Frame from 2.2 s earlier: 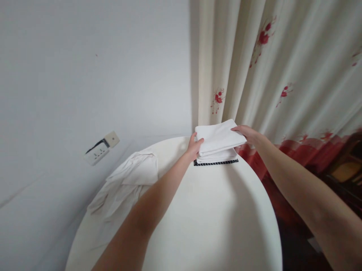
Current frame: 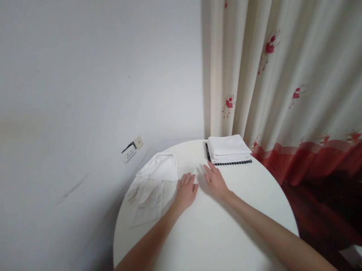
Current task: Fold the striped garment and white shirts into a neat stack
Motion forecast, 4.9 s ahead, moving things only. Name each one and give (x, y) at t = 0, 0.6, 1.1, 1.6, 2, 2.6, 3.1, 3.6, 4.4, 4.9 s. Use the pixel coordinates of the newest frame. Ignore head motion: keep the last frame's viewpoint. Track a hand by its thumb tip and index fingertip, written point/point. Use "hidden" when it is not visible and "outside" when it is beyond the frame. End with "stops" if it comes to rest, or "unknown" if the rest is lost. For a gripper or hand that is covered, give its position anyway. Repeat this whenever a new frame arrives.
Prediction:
white collared shirt: (154, 183) (154, 183) (154, 183) (157, 176) (160, 175) (165, 185) (176, 183) (181, 183) (181, 194) (182, 198)
left hand: (196, 185)/(195, 176) (196, 189)/(197, 180) (192, 190)/(193, 182) (166, 181)/(162, 173) (163, 176)/(164, 171) (195, 192)/(202, 186) (170, 178)/(172, 172) (164, 179)/(160, 170) (162, 175)/(163, 182) (158, 175)/(158, 186)
right hand: (206, 174)/(204, 165) (207, 186)/(205, 177) (208, 186)/(206, 179) (208, 187)/(206, 179) (208, 187)/(206, 179) (205, 182)/(204, 173) (206, 183)/(202, 182) (224, 174)/(222, 175) (223, 178)/(217, 174) (232, 149)/(231, 153)

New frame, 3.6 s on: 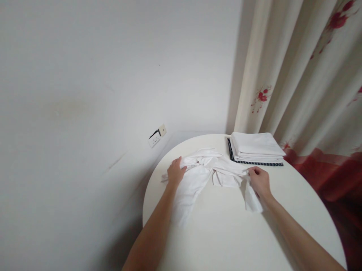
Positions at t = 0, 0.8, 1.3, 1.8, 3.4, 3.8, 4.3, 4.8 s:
white collared shirt: (203, 173) (204, 183) (207, 188) (192, 190) (215, 181) (213, 181) (216, 190) (212, 188)
left hand: (185, 166)/(182, 157) (186, 162)/(185, 169) (184, 161)/(182, 171) (169, 168)/(167, 162) (172, 208)/(169, 189) (160, 207)/(176, 197) (182, 218)/(188, 218) (175, 180)/(179, 174)
right hand: (250, 172)/(246, 172) (248, 176)/(241, 171) (266, 146)/(263, 150) (214, 136)/(212, 131) (290, 176)/(283, 169) (247, 191)/(244, 192) (267, 196)/(257, 183) (267, 186)/(264, 187)

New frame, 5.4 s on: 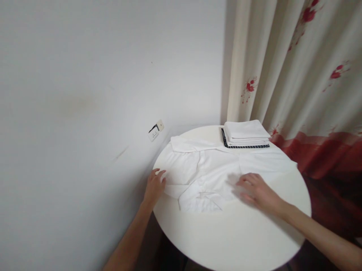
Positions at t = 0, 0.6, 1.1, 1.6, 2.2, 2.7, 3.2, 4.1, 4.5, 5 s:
white collared shirt: (209, 172) (209, 174) (211, 179) (211, 183) (209, 192) (211, 198) (207, 195) (201, 185) (199, 180) (200, 180)
left hand: (163, 177)/(165, 172) (188, 210)/(195, 194) (180, 189)/(184, 186) (162, 161)/(164, 154) (174, 180)/(177, 175) (183, 197)/(188, 185) (176, 167)/(176, 161) (178, 151)/(176, 144) (175, 146)/(173, 141) (193, 153)/(192, 147)
right hand: (243, 192)/(237, 186) (216, 214)/(203, 198) (235, 213)/(219, 214) (235, 227)/(220, 227) (226, 187)/(219, 182) (237, 184)/(234, 177) (207, 149)/(208, 147) (206, 147)/(207, 142) (206, 144)/(208, 139) (207, 142)/(207, 138)

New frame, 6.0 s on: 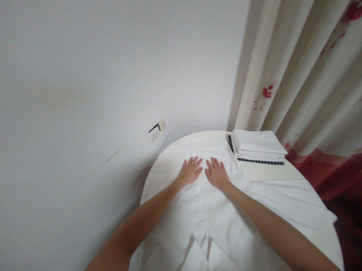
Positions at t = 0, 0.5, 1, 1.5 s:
left hand: (201, 168)/(201, 159) (183, 154)/(181, 148) (181, 152)/(180, 147) (177, 152)/(177, 148)

